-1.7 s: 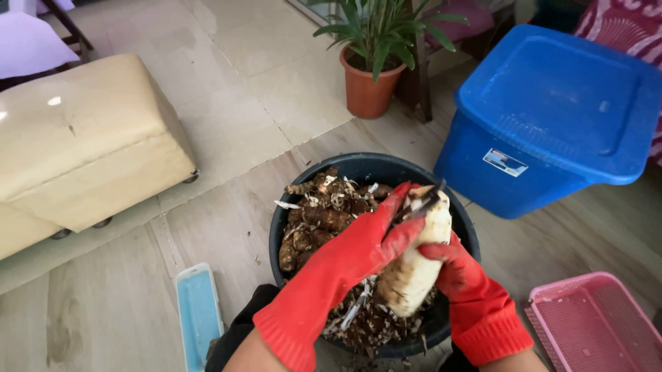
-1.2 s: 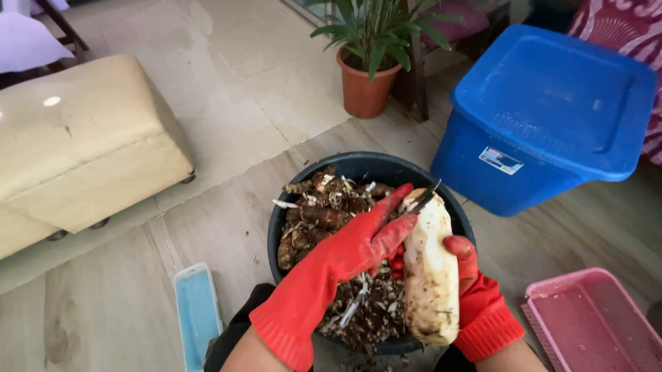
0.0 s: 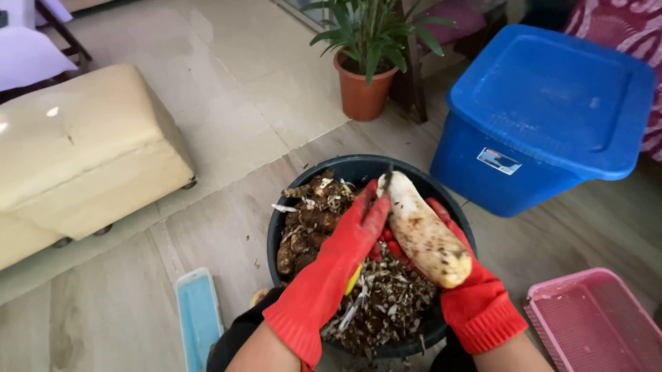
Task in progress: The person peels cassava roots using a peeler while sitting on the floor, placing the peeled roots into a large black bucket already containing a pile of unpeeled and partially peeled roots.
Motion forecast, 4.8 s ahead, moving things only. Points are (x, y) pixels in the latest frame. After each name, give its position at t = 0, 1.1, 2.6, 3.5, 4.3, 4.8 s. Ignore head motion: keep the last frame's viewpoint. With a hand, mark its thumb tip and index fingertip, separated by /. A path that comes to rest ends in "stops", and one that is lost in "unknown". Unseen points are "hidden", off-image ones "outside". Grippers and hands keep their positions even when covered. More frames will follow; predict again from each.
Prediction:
large peeled white cassava root: (424, 230) (426, 229) (439, 241) (437, 234) (439, 218) (434, 219)
yellow-handled peeler: (376, 207) (389, 212) (390, 222) (384, 205) (422, 266) (416, 256)
left hand: (386, 197)/(373, 185) (406, 230)/(386, 194) (404, 238)/(394, 191) (404, 205)/(386, 175) (421, 291)/(407, 231) (419, 256)/(399, 228)
right hand: (477, 198)/(427, 202) (436, 204)/(422, 207) (438, 228)/(430, 224) (456, 200)/(418, 191) (467, 191)/(418, 201) (456, 198)/(414, 205)

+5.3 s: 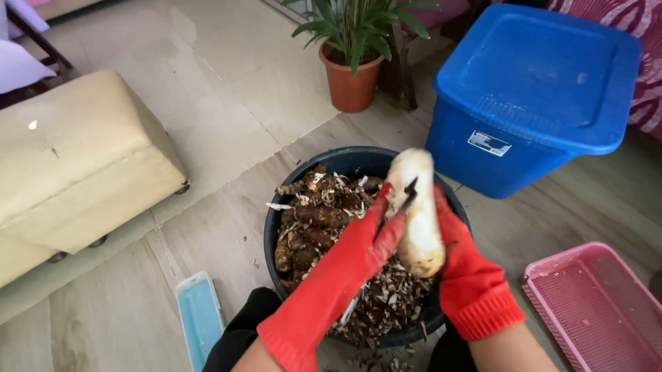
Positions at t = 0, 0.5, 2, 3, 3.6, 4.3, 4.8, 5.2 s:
large peeled white cassava root: (418, 213) (415, 210) (419, 217) (429, 211) (427, 222) (419, 225) (420, 225) (419, 244)
yellow-handled peeler: (398, 207) (412, 241) (399, 228) (404, 215) (394, 209) (372, 191) (376, 196) (370, 208)
left hand: (403, 211)/(387, 184) (416, 258)/(389, 200) (405, 247)/(386, 196) (413, 232)/(395, 192) (404, 228)/(387, 178) (405, 221)/(388, 177) (382, 208)/(367, 169) (375, 217)/(362, 174)
right hand: (433, 190)/(413, 190) (441, 185)/(402, 192) (433, 203)/(407, 197) (451, 180)/(409, 177) (454, 201)/(401, 199) (441, 196)/(390, 225) (445, 197)/(394, 224) (432, 220)/(390, 235)

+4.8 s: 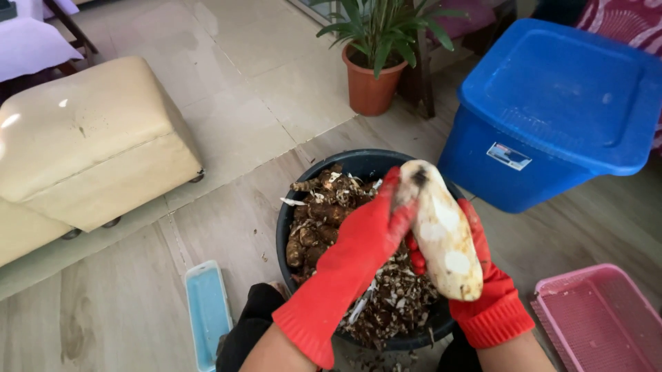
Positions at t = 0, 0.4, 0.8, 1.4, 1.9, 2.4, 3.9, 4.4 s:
large peeled white cassava root: (442, 229) (439, 248) (442, 218) (417, 267) (431, 303) (427, 323) (409, 326) (408, 319)
yellow-handled peeler: (403, 196) (397, 207) (366, 235) (362, 232) (411, 295) (413, 283) (402, 299) (377, 273)
left hand: (411, 208)/(395, 169) (403, 216)/(389, 174) (377, 207)/(376, 211) (395, 203)/(385, 203) (416, 316)/(397, 265) (436, 310)/(409, 262) (415, 316)/(389, 270) (386, 271)/(368, 271)
right hand: (468, 203)/(416, 226) (454, 225)/(409, 237) (445, 218)/(401, 226) (440, 248)/(400, 256) (399, 325)/(424, 253) (391, 345)/(425, 270) (387, 351)/(417, 286) (400, 350)/(424, 288)

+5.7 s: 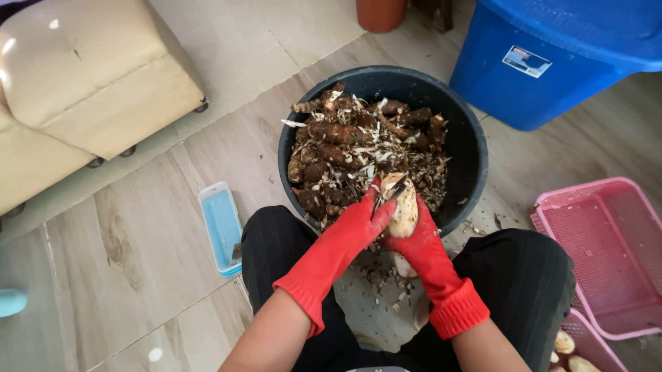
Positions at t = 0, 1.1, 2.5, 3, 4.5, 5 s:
yellow-handled peeler: (387, 197) (378, 191) (386, 195) (375, 177) (355, 211) (383, 192)
left hand: (388, 202)/(375, 186) (386, 197)/(387, 204) (393, 205)/(376, 172) (389, 181)/(376, 174) (375, 180)/(378, 200) (394, 200)/(369, 181)
right hand: (369, 241)/(406, 193) (372, 241)/(396, 197) (385, 235)/(404, 194) (374, 233)/(401, 188) (374, 239)/(402, 185) (383, 234)/(410, 188)

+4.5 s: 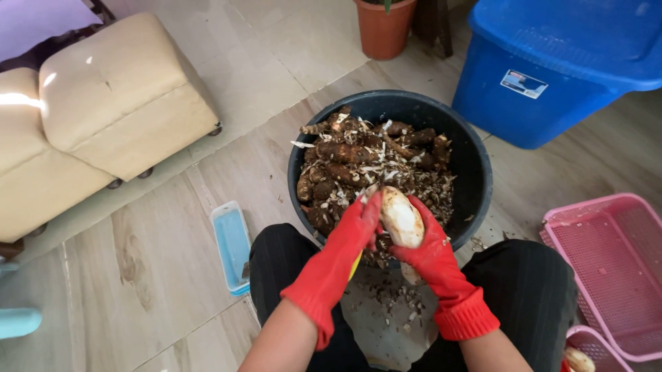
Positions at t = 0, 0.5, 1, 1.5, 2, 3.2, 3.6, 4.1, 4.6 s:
large peeled white cassava root: (402, 227) (408, 223) (404, 224) (400, 218) (412, 234) (542, 341) outside outside hidden
yellow-handled peeler: (363, 222) (390, 205) (377, 208) (357, 231) (398, 211) (337, 247) (359, 244) (345, 215) (351, 154)
left hand: (381, 192)/(385, 212) (400, 211)/(376, 195) (389, 209)/(371, 197) (375, 199)/(374, 205) (406, 220)/(383, 198) (361, 229)/(349, 222) (374, 222)/(367, 219) (352, 219)/(336, 208) (353, 161)/(344, 149)
right hand: (383, 251)/(408, 197) (391, 246)/(416, 201) (400, 246)/(413, 201) (401, 244)/(416, 198) (394, 234)/(419, 203) (549, 327)/(536, 325) (525, 341)/(521, 344) (551, 337)/(553, 348) (466, 145)/(490, 123)

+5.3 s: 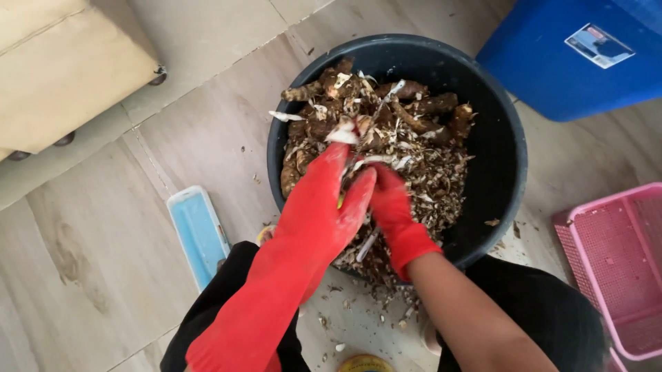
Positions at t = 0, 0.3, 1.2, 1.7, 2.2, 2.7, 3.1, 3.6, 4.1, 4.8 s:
yellow-handled peeler: (345, 178) (319, 172) (327, 173) (342, 172) (356, 251) (377, 234) (400, 167) (378, 130) (412, 172) (411, 204)
brown unpeeled cassava root: hidden hidden hidden (455, 157) (419, 147) (452, 153) (437, 168) (423, 181) (423, 183) (417, 190)
left hand: (372, 177)/(353, 136) (338, 171)/(329, 139) (347, 179)/(337, 141) (359, 177)/(347, 163) (381, 182)/(378, 179) (415, 189)/(399, 177) (411, 176)/(394, 178) (369, 128)/(349, 122) (408, 185)/(393, 187) (408, 202)/(404, 219)
right hand: (359, 176)/(364, 164) (422, 205)/(435, 208) (421, 179)/(438, 194) (480, 125)/(477, 150) (498, 134)/(442, 139) (466, 151)/(474, 127) (473, 152)/(447, 165) (454, 167)/(430, 169) (454, 169)/(431, 174) (443, 174)/(432, 174)

